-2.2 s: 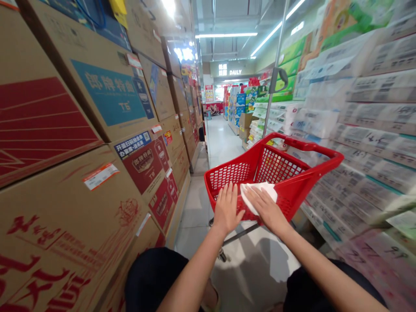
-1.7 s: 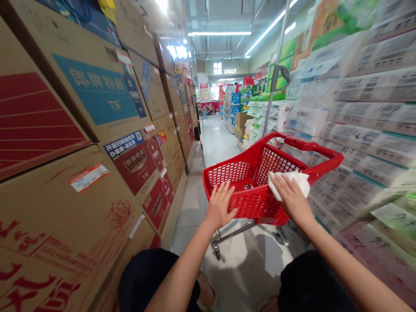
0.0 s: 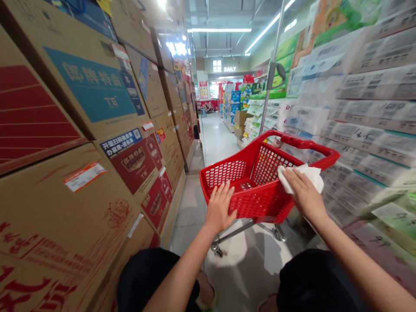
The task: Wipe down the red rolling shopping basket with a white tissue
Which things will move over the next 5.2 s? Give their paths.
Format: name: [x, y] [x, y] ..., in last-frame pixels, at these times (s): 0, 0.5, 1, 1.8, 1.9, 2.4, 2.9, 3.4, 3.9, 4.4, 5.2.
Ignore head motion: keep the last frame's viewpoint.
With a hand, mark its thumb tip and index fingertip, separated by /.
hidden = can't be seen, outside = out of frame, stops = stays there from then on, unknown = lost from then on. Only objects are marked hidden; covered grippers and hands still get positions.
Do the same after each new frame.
red rolling shopping basket: [261, 178] [261, 178] [260, 177] [254, 177] [252, 176] [244, 176] [245, 177] [245, 175] [242, 174] [249, 178] [252, 181]
white tissue: [301, 179] [276, 183] [260, 193] [259, 195] [252, 203] [250, 205] [268, 205] [282, 200] [269, 207] [290, 211] [290, 205]
left hand: [235, 211]/[236, 188] [234, 210]/[236, 187] [237, 212]/[239, 189] [240, 218]/[243, 196] [242, 220]/[244, 196] [237, 213]/[234, 190] [233, 216]/[236, 195] [236, 212]/[244, 192] [237, 209]/[246, 189] [256, 211]/[267, 192] [247, 201]/[256, 182]
right hand: [292, 191]/[283, 172] [277, 195]/[263, 180] [264, 206]/[250, 188] [258, 210]/[245, 189] [252, 217]/[240, 195] [251, 220]/[238, 198] [267, 220]/[259, 197] [279, 214]/[274, 194] [269, 219]/[258, 200] [283, 226]/[279, 201] [282, 220]/[274, 194]

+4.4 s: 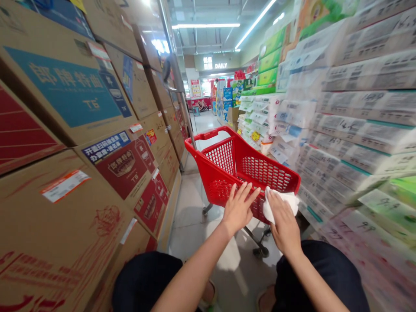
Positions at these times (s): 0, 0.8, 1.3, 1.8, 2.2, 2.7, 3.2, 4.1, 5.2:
red rolling shopping basket: [240, 175] [243, 178] [238, 177] [236, 178] [237, 178] [237, 178] [236, 178] [228, 174] [223, 177]
white tissue: [281, 205] [280, 199] [267, 192] [282, 192] [265, 187] [252, 187] [259, 195] [274, 210] [254, 210]
left hand: [248, 207]/[258, 188] [239, 197]/[248, 178] [236, 199]/[244, 178] [236, 198]/[239, 178] [233, 197]/[237, 177] [235, 196]/[237, 178] [229, 195]/[232, 179] [253, 211]/[253, 187] [240, 217]/[231, 192]
right hand: [275, 220]/[269, 196] [274, 213]/[264, 189] [261, 205]/[255, 182] [273, 202]/[268, 181] [263, 199]/[254, 179] [249, 199]/[240, 179] unknown

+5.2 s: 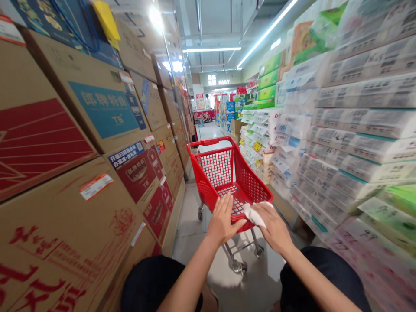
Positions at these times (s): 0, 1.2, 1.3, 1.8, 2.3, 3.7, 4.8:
red rolling shopping basket: [228, 183] [228, 184] [230, 186] [238, 179] [248, 180] stops
white tissue: [257, 214] [243, 217] [239, 220] [236, 197] [241, 198] [271, 183] [253, 195]
left hand: [244, 220]/[235, 197] [224, 213]/[224, 196] [217, 213]/[218, 196] [230, 217]/[224, 196] [225, 215]/[220, 193] [218, 213]/[218, 193] [224, 216]/[223, 196]
right hand: [257, 221]/[249, 208] [243, 224]/[236, 213] [241, 230]/[232, 216] [246, 199]/[235, 186] [234, 211]/[224, 195] [274, 193]/[261, 178] [254, 207]/[239, 191]

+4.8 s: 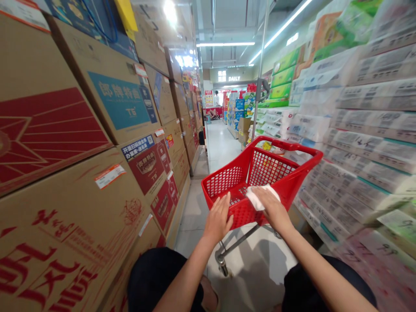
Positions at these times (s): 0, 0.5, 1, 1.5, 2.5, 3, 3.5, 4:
red rolling shopping basket: [260, 183] [259, 182] [262, 184] [265, 182] [262, 190] [247, 186] [244, 182] [245, 181]
white tissue: [263, 197] [257, 200] [261, 203] [251, 218] [281, 219] [272, 222] [263, 217] [259, 219]
left hand: [231, 215]/[231, 195] [233, 217]/[233, 196] [237, 221]/[236, 199] [236, 215]/[238, 197] [245, 225]/[251, 208] [231, 217]/[236, 201] [232, 222]/[239, 203] [241, 230]/[246, 206]
right hand: [263, 208]/[249, 191] [259, 211]/[245, 195] [268, 216]/[252, 198] [257, 234]/[241, 209] [279, 233]/[270, 211] [277, 238]/[266, 215] [267, 233]/[254, 210] [258, 233]/[249, 210]

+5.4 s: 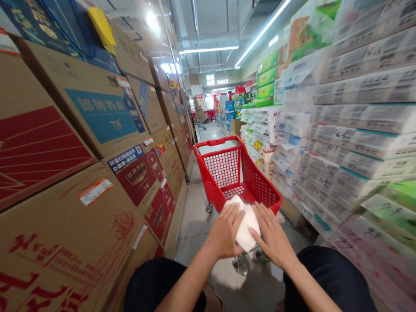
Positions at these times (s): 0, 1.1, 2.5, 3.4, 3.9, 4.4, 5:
red rolling shopping basket: [234, 180] [243, 182] [241, 186] [239, 187] [235, 188] stops
white tissue: [243, 224] [243, 206] [251, 203] [247, 205] [243, 208] [234, 204] [241, 219]
left hand: [244, 241]/[246, 213] [251, 220]/[255, 206] [254, 220]/[266, 200] [250, 222]/[256, 198] [243, 215]/[251, 199] [233, 212]/[243, 193] [254, 241]/[251, 210]
right hand: [253, 230]/[254, 207] [252, 230]/[258, 208] [274, 220]/[277, 200] [264, 230]/[269, 206] [258, 237]/[263, 211] [253, 242]/[255, 216] [261, 243]/[261, 217]

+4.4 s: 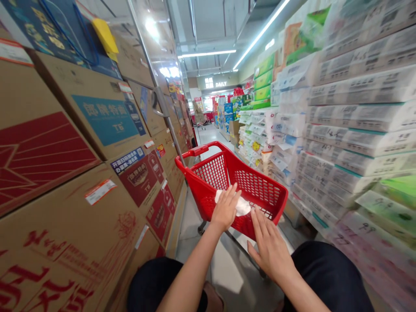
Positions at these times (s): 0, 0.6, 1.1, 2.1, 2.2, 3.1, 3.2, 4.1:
red rolling shopping basket: [233, 189] [232, 187] [232, 189] [242, 184] [244, 185] [257, 189] [259, 189] [253, 189]
white tissue: [233, 202] [240, 216] [221, 205] [229, 215] [232, 215] [269, 230] [277, 227] [270, 218]
left hand: [232, 210]/[242, 192] [252, 237]/[249, 208] [237, 221]/[233, 199] [251, 238]/[247, 211] [258, 241]/[252, 213] [248, 214]/[243, 195] [255, 217]/[249, 196] [258, 226]/[255, 203]
right hand: [251, 238]/[253, 213] [259, 239]/[259, 214] [246, 247]/[243, 218] [250, 234]/[247, 211] [250, 225]/[248, 203] [269, 225]/[261, 210] [272, 228]/[264, 213] [268, 215]/[266, 199]

